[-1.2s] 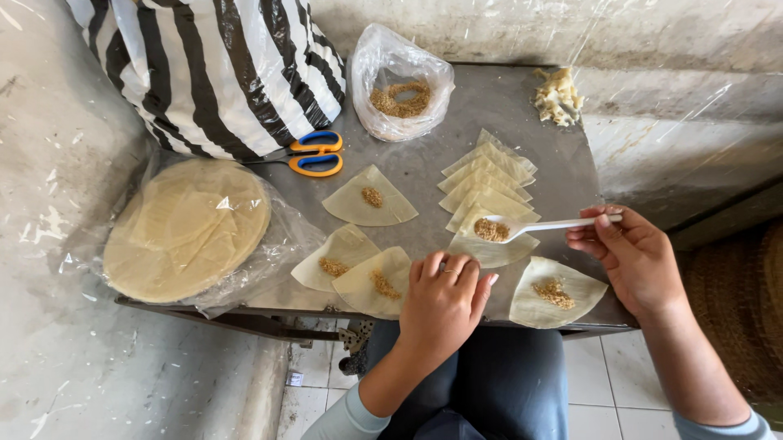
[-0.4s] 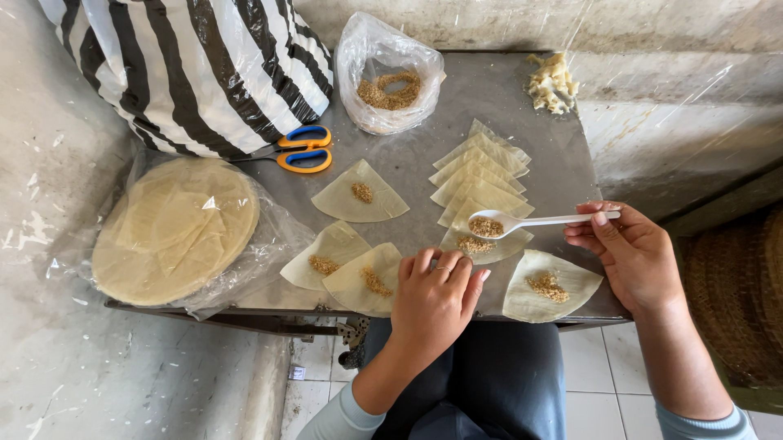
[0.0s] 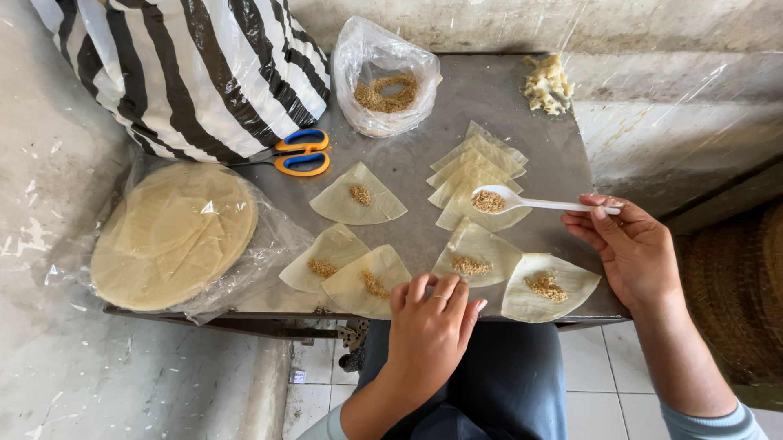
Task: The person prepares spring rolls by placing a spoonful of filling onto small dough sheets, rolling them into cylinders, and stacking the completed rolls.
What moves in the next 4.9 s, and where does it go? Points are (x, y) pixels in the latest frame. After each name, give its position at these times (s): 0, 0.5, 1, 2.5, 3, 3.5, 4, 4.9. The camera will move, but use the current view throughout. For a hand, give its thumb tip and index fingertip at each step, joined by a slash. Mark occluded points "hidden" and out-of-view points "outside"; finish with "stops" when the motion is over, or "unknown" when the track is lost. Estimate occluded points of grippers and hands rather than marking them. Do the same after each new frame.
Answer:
white plastic spoon: (529, 203) (525, 198) (525, 201) (535, 200) (540, 196) (531, 187) (524, 192) (444, 77)
triangular dough sheet: (475, 259) (466, 280) stops
triangular dough sheet: (481, 211) (481, 211) (481, 211) (481, 211) (458, 217) (423, 227) stops
left hand: (483, 303)/(464, 286) (481, 318)/(464, 305) (480, 319)/(462, 304) (421, 258)/(446, 225) (382, 253)/(415, 230) (359, 266)/(390, 246) (368, 260)/(387, 244) (420, 348)/(422, 349)
right hand: (603, 210)/(588, 202) (596, 212)/(583, 201) (597, 212)/(583, 203) (606, 207)/(590, 198) (611, 205)/(595, 197) (596, 193)/(585, 184) (583, 210)/(576, 202) (506, 68)/(499, 65)

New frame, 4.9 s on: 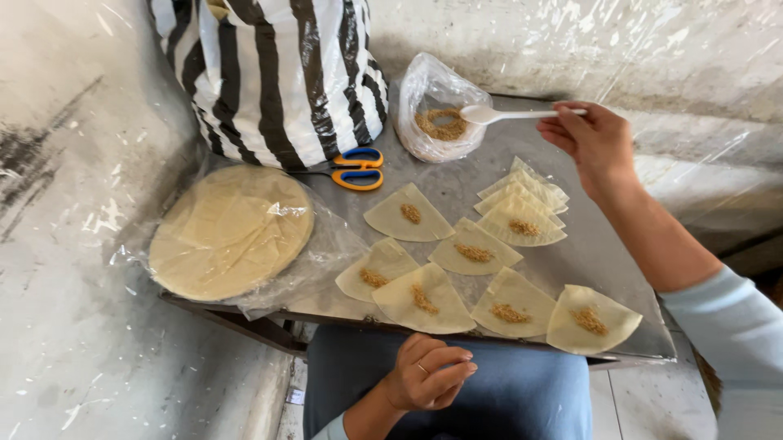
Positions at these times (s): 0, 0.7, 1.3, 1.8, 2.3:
white plastic spoon: (508, 115) (472, 127) stops
left hand: (466, 366)/(470, 367) (497, 367)/(496, 359) (543, 354)/(555, 340) (586, 363)/(585, 343) (575, 350)/(584, 335)
right hand: (564, 113)/(556, 110) (597, 265)/(603, 242) (628, 329)/(648, 316) (609, 343)/(640, 330) (587, 361)/(614, 332)

